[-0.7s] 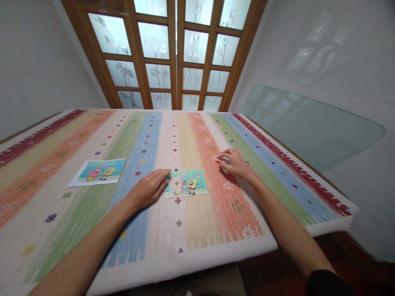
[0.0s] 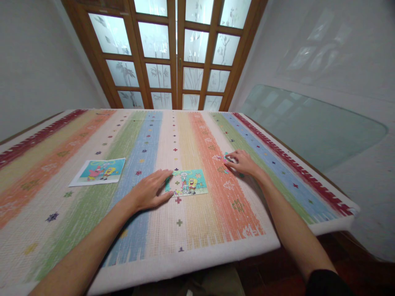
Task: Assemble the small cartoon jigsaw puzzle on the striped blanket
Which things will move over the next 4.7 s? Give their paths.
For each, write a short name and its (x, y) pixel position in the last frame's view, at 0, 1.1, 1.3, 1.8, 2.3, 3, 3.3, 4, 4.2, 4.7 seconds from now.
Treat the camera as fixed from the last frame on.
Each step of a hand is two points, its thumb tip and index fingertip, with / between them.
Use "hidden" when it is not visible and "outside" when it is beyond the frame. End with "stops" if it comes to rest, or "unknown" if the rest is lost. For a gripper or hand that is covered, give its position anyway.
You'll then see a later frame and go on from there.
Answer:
right hand: (226, 163)/(225, 159) (242, 165)/(242, 164) (241, 165)/(240, 163) (239, 165)/(237, 165) (239, 166)/(239, 166) (240, 166)/(236, 166) (240, 167)/(236, 166) (238, 168)/(236, 166) (236, 167)/(235, 166) (237, 158)/(232, 156)

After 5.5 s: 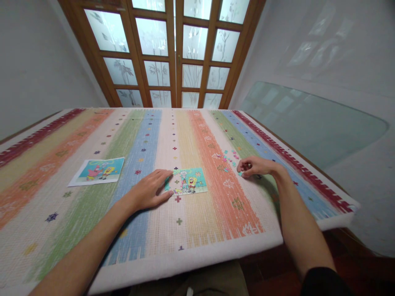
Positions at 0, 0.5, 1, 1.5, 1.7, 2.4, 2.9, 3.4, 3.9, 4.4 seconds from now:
teal puzzle piece: (240, 173) (236, 171) (233, 172) (228, 176) (225, 177) (211, 177) (201, 174) stops
right hand: (240, 176)/(240, 174) (237, 173)/(241, 171) (236, 174)/(238, 173) (230, 178)/(233, 178) (226, 178)/(225, 178) (213, 180)/(211, 177) (202, 174)/(200, 175) (199, 174)/(196, 175) stops

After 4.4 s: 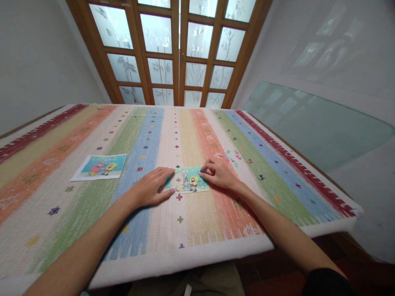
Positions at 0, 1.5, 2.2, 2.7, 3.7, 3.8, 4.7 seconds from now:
right hand: (201, 175)/(201, 175) (203, 174)/(201, 174) (203, 173)/(199, 173) (202, 175)/(197, 172) (196, 191)/(189, 172) (194, 193)/(186, 173) (193, 192)/(186, 174)

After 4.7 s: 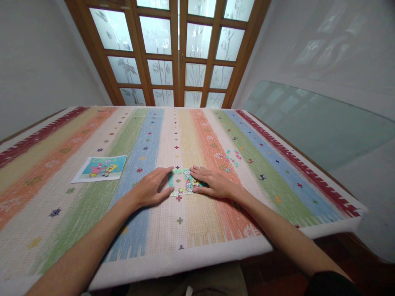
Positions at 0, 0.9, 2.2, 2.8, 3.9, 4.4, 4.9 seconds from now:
pink puzzle piece: hidden hidden hidden hidden (222, 162) (217, 164) (195, 175)
left hand: (172, 188)/(175, 170) (174, 187)/(174, 184) stops
right hand: (193, 193)/(186, 175) (193, 191)/(189, 189) (233, 152)/(230, 151) (232, 155)/(228, 154) (222, 167)/(222, 166) (218, 166)/(216, 165) (197, 175)/(197, 174)

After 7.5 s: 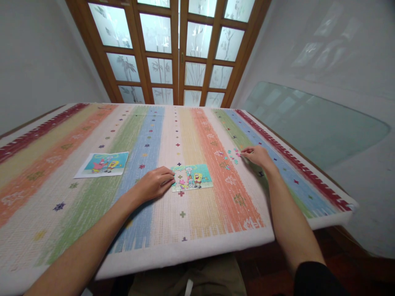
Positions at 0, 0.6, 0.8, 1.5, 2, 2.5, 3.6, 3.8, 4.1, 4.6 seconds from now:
pink puzzle piece: (241, 155) (230, 152) (216, 155) (185, 181) stops
pale teal and pink puzzle piece: hidden hidden hidden hidden hidden hidden (218, 155) (208, 160) (190, 169) (184, 171)
right hand: (241, 154)/(241, 155) (230, 153)/(232, 153) (216, 156)/(215, 156) (186, 180)/(184, 183) (189, 175)/(188, 177) (229, 151)/(226, 153) (222, 157)/(221, 154) (207, 163)/(207, 160) (190, 171)/(190, 171) (185, 171)/(184, 172)

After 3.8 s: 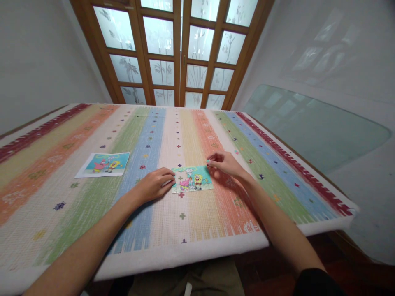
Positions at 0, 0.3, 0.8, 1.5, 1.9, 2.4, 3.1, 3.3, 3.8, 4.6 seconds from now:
pale teal and pink puzzle piece: (209, 162) (191, 170) (184, 172) stops
pink patterned puzzle piece: hidden hidden hidden hidden hidden (223, 154) (195, 167) (184, 177) stops
right hand: (208, 165)/(208, 162) (191, 173)/(190, 172) (185, 173)/(184, 173) (187, 172)/(184, 172) (224, 146)/(218, 146) (224, 154)/(223, 154) (196, 167)/(197, 168) (186, 177)/(186, 178) (186, 179)/(185, 180) (242, 146)/(238, 147)

